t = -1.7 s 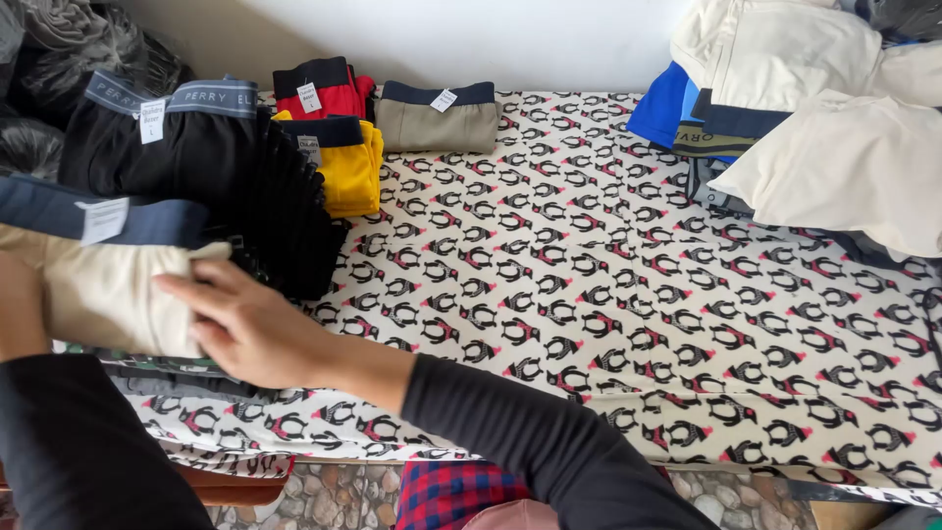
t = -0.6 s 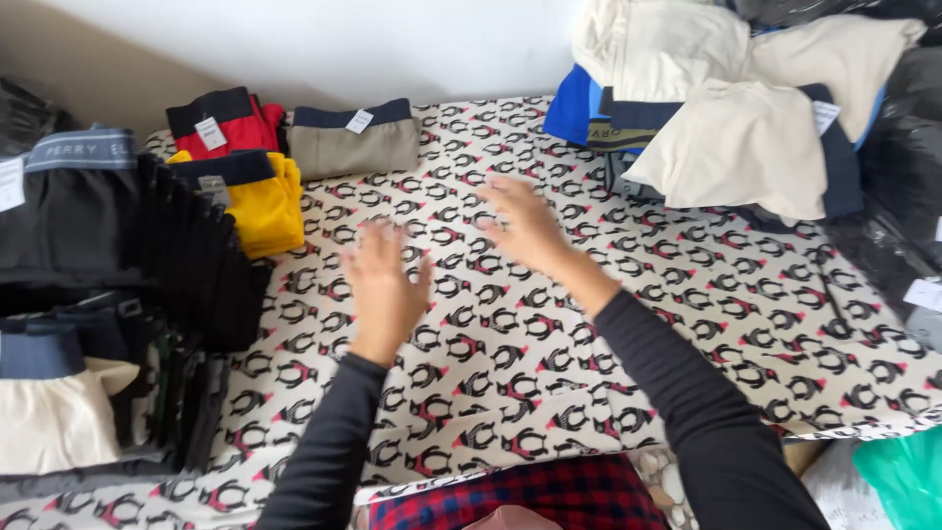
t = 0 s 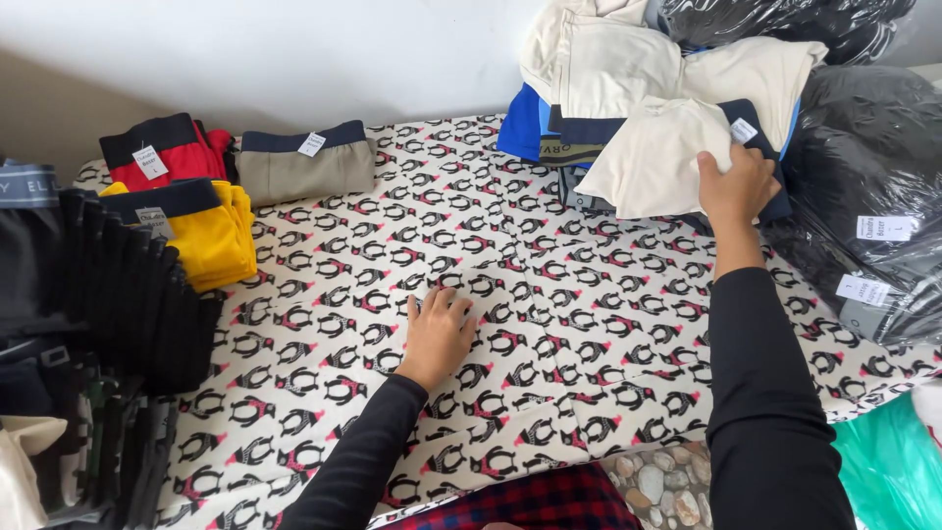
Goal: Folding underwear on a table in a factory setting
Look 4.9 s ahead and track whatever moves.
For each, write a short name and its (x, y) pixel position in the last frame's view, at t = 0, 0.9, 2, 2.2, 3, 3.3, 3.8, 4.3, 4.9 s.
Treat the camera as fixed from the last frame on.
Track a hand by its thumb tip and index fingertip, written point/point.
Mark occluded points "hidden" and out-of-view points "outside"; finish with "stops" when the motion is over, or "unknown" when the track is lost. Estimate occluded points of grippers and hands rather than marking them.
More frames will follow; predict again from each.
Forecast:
cream boxer briefs with navy waistband: (677, 156) (516, 242) (524, 248) (510, 254) (502, 220) (456, 236) (417, 219) (412, 249) (426, 301)
left hand: (473, 318)/(469, 303) (456, 274)/(446, 257) (481, 271)/(462, 243) (480, 274)/(456, 235) (454, 270)/(451, 268) (357, 225)/(346, 230) (266, 158)/(244, 186) (329, 304)/(338, 298) (335, 393)/(346, 388)
right hand: (700, 156)/(728, 153) (508, 244)/(505, 240) (444, 232)/(436, 217) (454, 194)/(436, 160) (546, 132)/(547, 114) (582, 171)/(574, 125) (529, 138)/(527, 124) (542, 265)/(522, 255) (560, 345)/(546, 338)

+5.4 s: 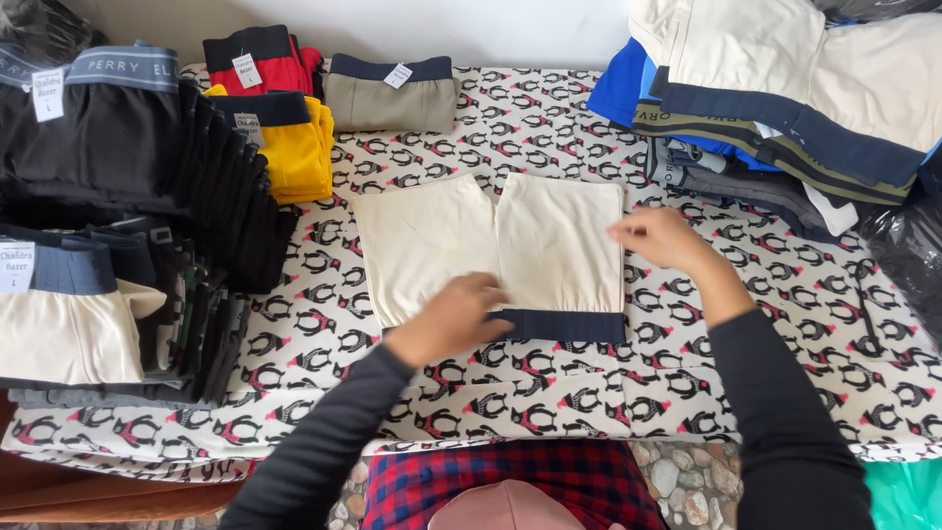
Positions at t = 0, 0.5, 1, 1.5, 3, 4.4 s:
left hand: (511, 328)/(509, 307) (614, 337)/(612, 316) (618, 331)/(628, 319) (622, 344)/(633, 315) (620, 345)/(632, 323) (444, 217)/(409, 198)
right hand: (611, 236)/(611, 233) (609, 189)/(611, 179) (619, 180)/(622, 181) (612, 187)/(622, 176) (523, 222)/(521, 192) (473, 250)/(463, 218)

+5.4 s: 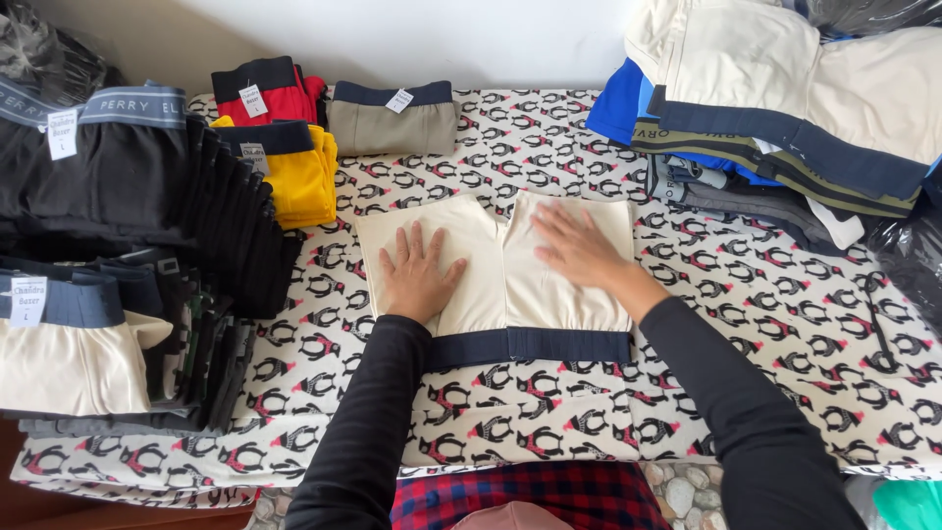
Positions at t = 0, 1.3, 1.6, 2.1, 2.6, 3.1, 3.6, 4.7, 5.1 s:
cream boxer briefs with navy waistband: (500, 277) (500, 277) (499, 280) (501, 280) (497, 281) (471, 280) stops
left hand: (464, 260)/(441, 232) (572, 348)/(578, 309) (623, 364)/(612, 324) (630, 351)/(621, 337) (610, 342)/(621, 320) (561, 338)/(562, 332) (542, 341)/(542, 333) (552, 343)/(550, 339) (576, 350)/(568, 314)
right hand: (533, 257)/(526, 223) (580, 240)/(579, 216) (613, 221)/(614, 203) (617, 212)/(632, 207) (611, 201)/(617, 188) (536, 194)/(541, 180) (540, 189)/(539, 182) (524, 199)/(523, 195) (526, 212)/(522, 207)

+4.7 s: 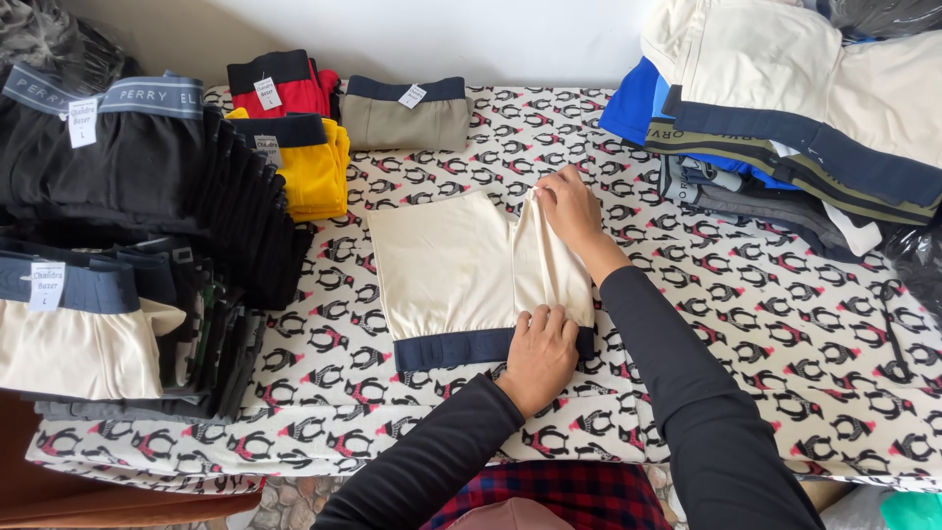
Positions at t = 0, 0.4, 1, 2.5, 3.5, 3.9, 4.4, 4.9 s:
cream boxer briefs with navy waistband: (486, 277) (486, 280) (485, 279) (485, 279) (498, 275) (515, 273) stops
left hand: (565, 339)/(564, 336) (590, 347)/(583, 311) (599, 356)/(583, 314) (503, 322)/(469, 287) (430, 346)/(424, 312) (483, 344)/(491, 324) (504, 336)/(503, 334) (526, 352)/(530, 321)
right hand: (540, 194)/(540, 190) (542, 208)/(538, 202) (525, 224)/(529, 198) (440, 259)/(429, 235) (387, 248)/(393, 242) (484, 216)/(464, 205) (500, 228)/(493, 206) (546, 352)/(560, 329)

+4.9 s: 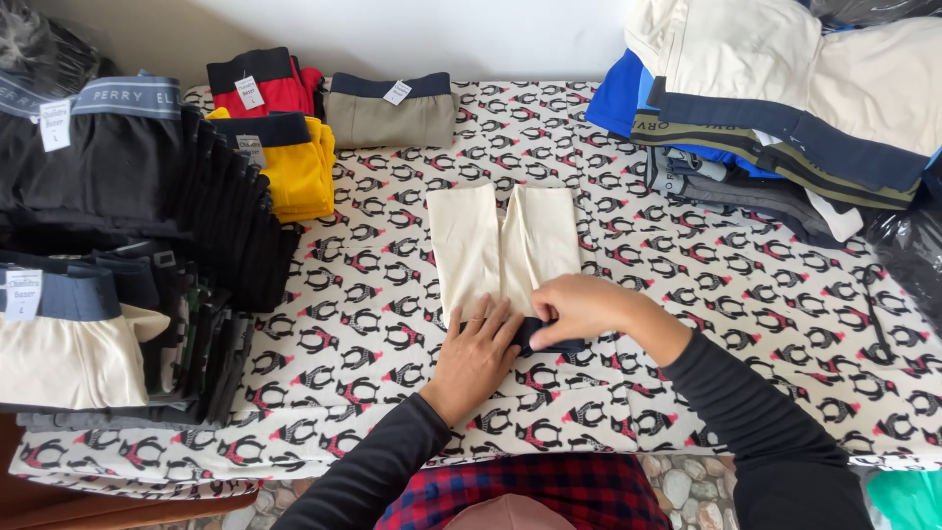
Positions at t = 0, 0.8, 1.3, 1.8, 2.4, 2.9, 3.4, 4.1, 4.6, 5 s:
left hand: (516, 348)/(518, 317) (520, 359)/(534, 331) (530, 365)/(546, 330) (531, 370)/(541, 339) (525, 351)/(540, 327) (507, 351)/(509, 324) (502, 354)/(523, 337) (497, 360)/(513, 324) (469, 374)/(503, 321) (445, 365)/(494, 322)
right hand: (535, 347)/(549, 323) (542, 356)/(549, 327) (544, 308)/(539, 303) (511, 245)/(514, 211) (508, 233)/(510, 205) (524, 306)/(529, 300) (545, 345)/(545, 330) (545, 345)/(549, 325) (567, 372)/(550, 334) (588, 341)/(551, 331)

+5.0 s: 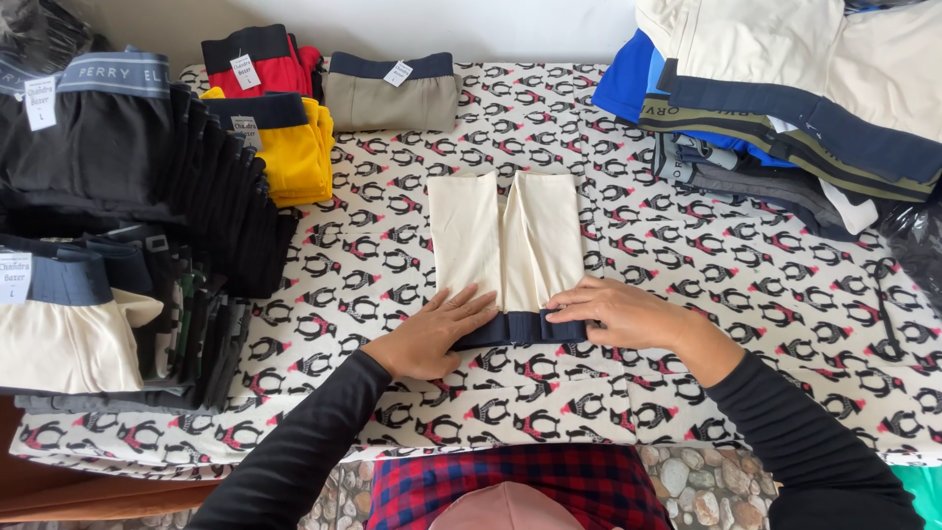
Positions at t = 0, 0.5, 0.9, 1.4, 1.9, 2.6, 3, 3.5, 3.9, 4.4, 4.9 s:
cream boxer briefs with navy waistband: (505, 258) (505, 258) (507, 295) (508, 271) (510, 254) stops
left hand: (446, 354)/(496, 311) (463, 342)/(495, 316) (464, 365)/(490, 366) (465, 253)/(461, 251) (456, 230)/(447, 222) (433, 248)/(435, 253) (436, 241)/(432, 252) (427, 225)/(424, 236) (439, 223)/(433, 229) (445, 224)/(437, 218) (441, 219)/(430, 239)
right hand: (590, 332)/(553, 321) (582, 325)/(541, 310) (573, 363)/(550, 354) (554, 251)/(550, 267) (557, 222)/(562, 230) (556, 222)/(570, 225) (560, 222)/(571, 225) (561, 214)/(570, 220) stops

